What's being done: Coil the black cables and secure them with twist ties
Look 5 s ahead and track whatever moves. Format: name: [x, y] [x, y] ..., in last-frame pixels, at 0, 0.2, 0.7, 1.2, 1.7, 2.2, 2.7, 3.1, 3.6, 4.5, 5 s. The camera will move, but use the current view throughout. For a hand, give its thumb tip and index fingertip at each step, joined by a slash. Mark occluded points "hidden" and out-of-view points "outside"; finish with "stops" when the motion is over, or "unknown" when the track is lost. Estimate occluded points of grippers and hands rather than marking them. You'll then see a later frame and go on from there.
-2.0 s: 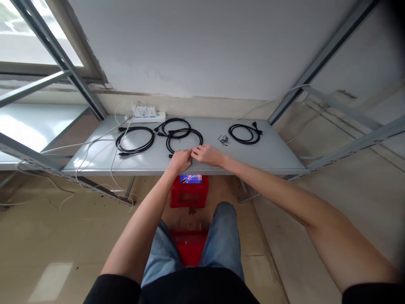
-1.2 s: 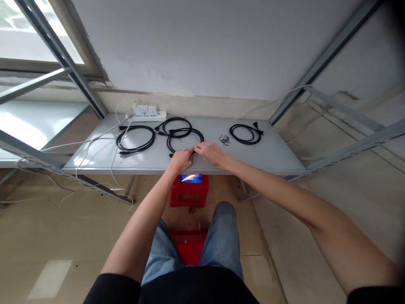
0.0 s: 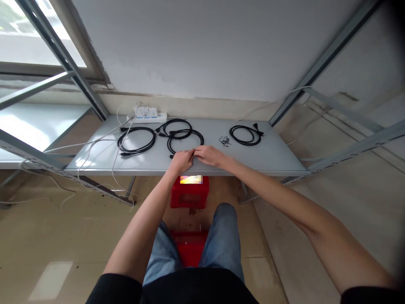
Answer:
right hand: [199, 157]/[195, 159] [199, 156]/[195, 158] [199, 152]/[198, 155] [197, 152]/[198, 154] [197, 154]/[199, 156] [197, 156]/[200, 155] [199, 149]/[202, 151] [199, 150]/[202, 153] [196, 153]/[199, 154] stops

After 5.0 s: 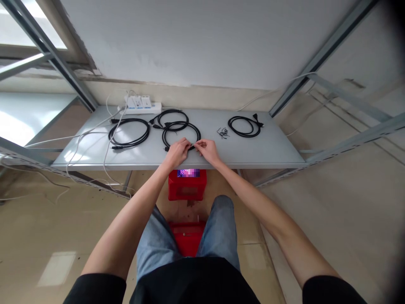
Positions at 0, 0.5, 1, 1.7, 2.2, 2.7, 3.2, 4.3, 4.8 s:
left hand: [189, 146]/[191, 148] [190, 146]/[192, 148] [190, 146]/[192, 148] [191, 147]/[192, 148] [190, 148]/[193, 147] [182, 147]/[187, 148] [188, 151]/[184, 150] [188, 153]/[183, 154] [183, 159]/[177, 161]
right hand: [192, 142]/[195, 146] [190, 142]/[193, 147] [190, 143]/[192, 146] [191, 142]/[194, 147] [197, 137]/[198, 142] [204, 140]/[201, 139] [201, 139]/[196, 137] [208, 144]/[208, 131] [210, 141]/[211, 130]

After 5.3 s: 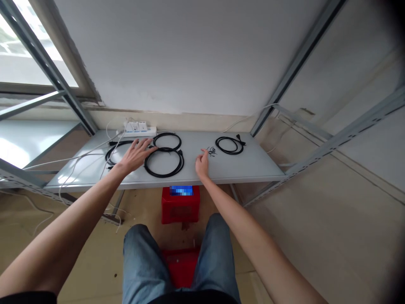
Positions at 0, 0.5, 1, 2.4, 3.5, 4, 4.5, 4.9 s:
black twist tie: hidden hidden hidden [202, 148] [183, 163] [184, 165] [184, 167] [187, 165]
left hand: [147, 160]/[160, 151] [177, 172]/[175, 172] [183, 168]/[182, 169] [184, 167]/[179, 168] [179, 171]/[181, 169] stops

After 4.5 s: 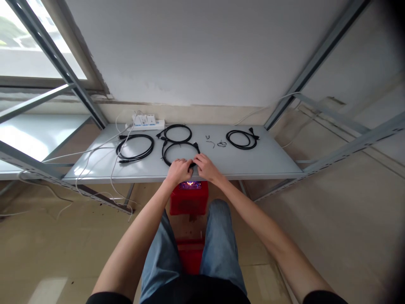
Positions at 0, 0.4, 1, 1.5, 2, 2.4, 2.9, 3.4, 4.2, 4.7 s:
left hand: [189, 169]/[190, 165] [189, 168]/[191, 164] [192, 166]/[193, 162] [193, 165]/[192, 161] [192, 165]/[192, 162] [191, 164]/[192, 160] [192, 164]/[192, 160] [192, 164]/[191, 162] [192, 164]/[193, 158] [191, 164]/[194, 158]
right hand: [199, 166]/[190, 166] [201, 166]/[192, 159] stops

